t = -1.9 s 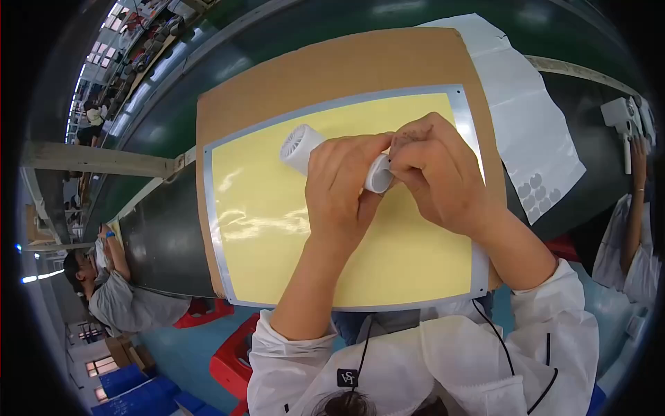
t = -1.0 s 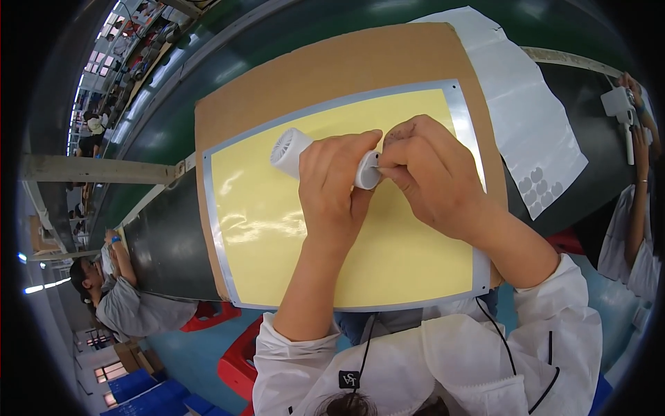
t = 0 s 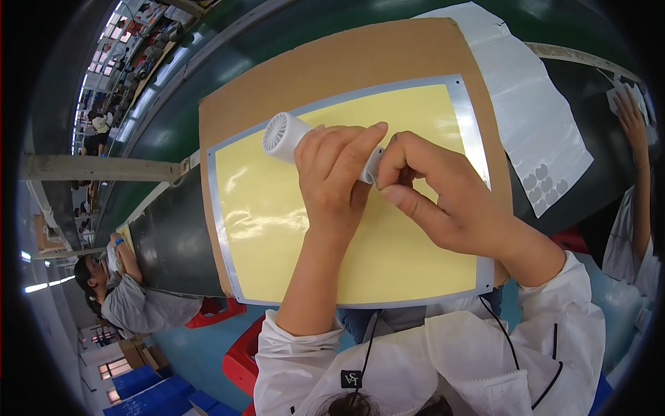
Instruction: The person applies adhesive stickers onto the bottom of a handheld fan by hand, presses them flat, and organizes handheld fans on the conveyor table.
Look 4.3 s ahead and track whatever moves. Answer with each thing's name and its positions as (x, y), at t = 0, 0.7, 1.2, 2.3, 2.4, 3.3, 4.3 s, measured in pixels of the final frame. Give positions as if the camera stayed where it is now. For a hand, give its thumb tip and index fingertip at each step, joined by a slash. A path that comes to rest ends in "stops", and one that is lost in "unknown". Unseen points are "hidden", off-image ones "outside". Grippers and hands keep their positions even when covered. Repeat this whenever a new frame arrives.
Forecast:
white handheld fan: (320, 152) (318, 152) (325, 153) (332, 153) (333, 154) (347, 148) (348, 144)
gray oval sticker: (374, 175) (391, 180) (373, 203) (368, 179) (367, 177) (377, 189) (378, 173)
left hand: (370, 159)/(381, 128) (377, 162)/(365, 130) (379, 165)/(375, 135) (392, 167)/(381, 139) (394, 167)/(380, 137) (382, 163)/(370, 143) (394, 166)/(361, 145)
right hand: (394, 196)/(395, 185) (405, 188)/(404, 168) (395, 198)/(391, 189) (390, 176)/(394, 165) (389, 174)/(394, 164) (396, 178)/(399, 170) (394, 163)/(399, 156)

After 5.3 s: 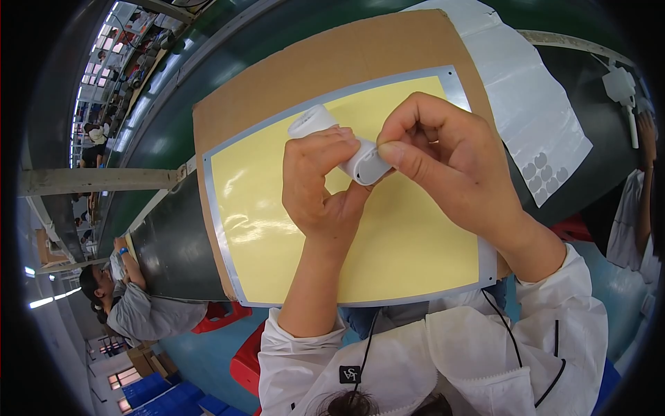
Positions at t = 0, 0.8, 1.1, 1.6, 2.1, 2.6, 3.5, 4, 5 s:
right hand: (388, 154)/(393, 150) (388, 158)/(395, 149) (390, 156)/(396, 148) (390, 155)/(398, 149) (389, 155)/(402, 146) (385, 156)/(401, 147) (371, 183)/(388, 147) (363, 192)/(380, 145) (364, 187)/(373, 146)

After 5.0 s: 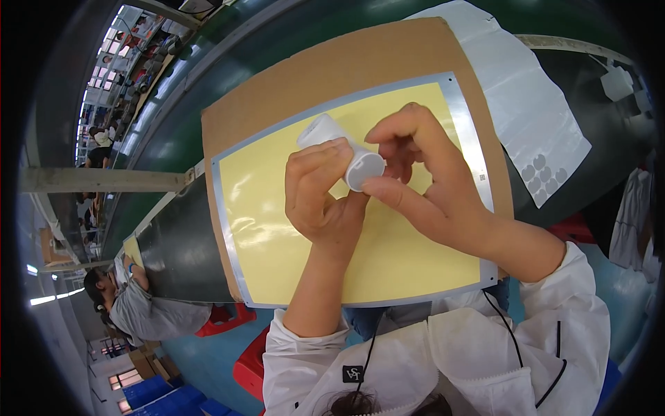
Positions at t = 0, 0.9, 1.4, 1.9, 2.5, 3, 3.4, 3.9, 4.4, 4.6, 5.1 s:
white handheld fan: (342, 150) (341, 152) (339, 151) (348, 151) (352, 148) (342, 148) (342, 145) (337, 147) (335, 148) (336, 150) (329, 155)
gray oval sticker: (366, 173) (353, 178) (355, 176) (377, 170) (378, 168) (368, 161) (366, 154) (359, 167) (354, 172) (356, 174) (361, 182)
left hand: (377, 163)/(350, 153) (373, 162)/(340, 153) (380, 165)/(346, 153) (380, 165)/(359, 156) (379, 164)/(358, 153) (373, 164)/(353, 149) (370, 161)/(350, 146) (374, 161)/(346, 148) (374, 165)/(337, 152) (375, 164)/(341, 155) (367, 161)/(348, 166)
right hand: (369, 187)/(377, 148) (369, 194)/(364, 161) (374, 189)/(375, 162) (372, 182)/(380, 158) (364, 169)/(384, 157) (362, 175)/(373, 151) (352, 160)/(374, 144) (367, 148)/(365, 148) (372, 159)/(363, 152) (372, 167)/(366, 156) (373, 175)/(361, 165)

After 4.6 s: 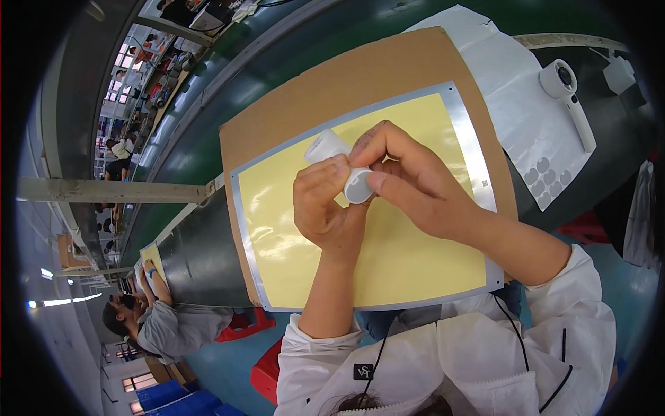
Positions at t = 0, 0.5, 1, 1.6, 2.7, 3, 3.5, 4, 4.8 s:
white handheld fan: (342, 165) (336, 170) (334, 172) (339, 174) (322, 167) (324, 165) (338, 167) (339, 167) (342, 176)
gray oval sticker: (359, 187) (365, 194) (363, 195) (365, 194) (315, 184) (316, 183) (343, 185) (351, 185) (364, 174)
left hand: (379, 176)/(346, 170) (372, 174)/(352, 180) (375, 175)/(350, 179) (375, 175)/(351, 180) (344, 184)/(307, 160) (345, 184)/(310, 159) (367, 185)/(333, 154) (373, 184)/(341, 156) (386, 180)/(360, 150)
right hand: (373, 181)/(368, 170) (375, 187)/(364, 179) (372, 189)/(361, 179) (371, 189)/(361, 181) (362, 209)/(339, 174) (365, 208)/(341, 174) (366, 193)/(348, 173) (371, 183)/(357, 173) (369, 169)/(374, 166)

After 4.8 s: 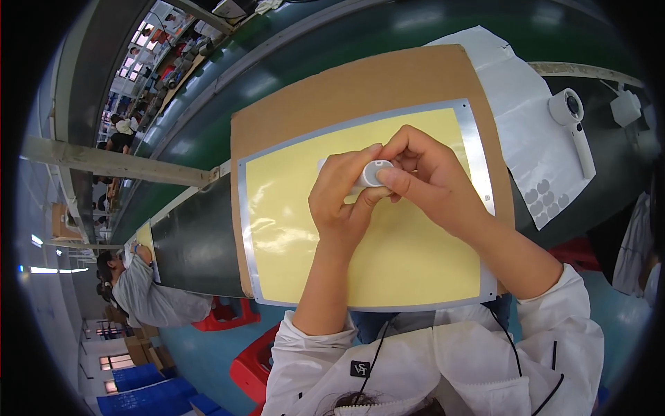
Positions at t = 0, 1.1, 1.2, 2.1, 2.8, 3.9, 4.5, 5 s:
gray oval sticker: (377, 174) (384, 179) (385, 180) (366, 195) (375, 194) (377, 193) (380, 190) (375, 189)
left hand: (396, 183)/(375, 151) (400, 189)/(383, 154) (401, 191)/(379, 154) (389, 194)/(367, 182) (391, 191)/(374, 182) (387, 190)/(374, 177) (390, 186)/(375, 173) (388, 186)/(372, 172)
right hand: (383, 170)/(387, 168) (381, 165)/(399, 174) (385, 162)/(398, 173) (382, 187)/(372, 182) (384, 186)/(376, 181) (385, 183)/(377, 180) stops

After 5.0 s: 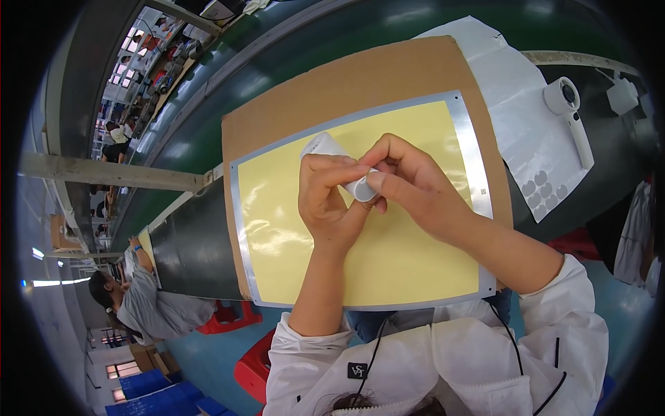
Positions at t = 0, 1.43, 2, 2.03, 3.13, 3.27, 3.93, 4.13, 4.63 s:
gray oval sticker: (367, 188) (369, 190) (366, 188) (366, 188) (340, 185) (337, 185) (337, 187) (334, 187) (322, 184)
left hand: (381, 184)/(363, 170) (387, 190)/(368, 173) (377, 190)/(364, 172) (377, 190)/(364, 172) (373, 192)/(325, 166) (369, 193)/(323, 167) (365, 196)/(324, 169) (363, 194)/(322, 170) (339, 198)/(318, 160)
right hand: (374, 178)/(368, 173) (367, 194)/(370, 177) (358, 198)/(368, 179) (358, 198)/(369, 180) (370, 177)/(354, 174) (368, 180)/(352, 174) (366, 189)/(352, 177) (366, 191)/(352, 178) (361, 202)/(344, 180)

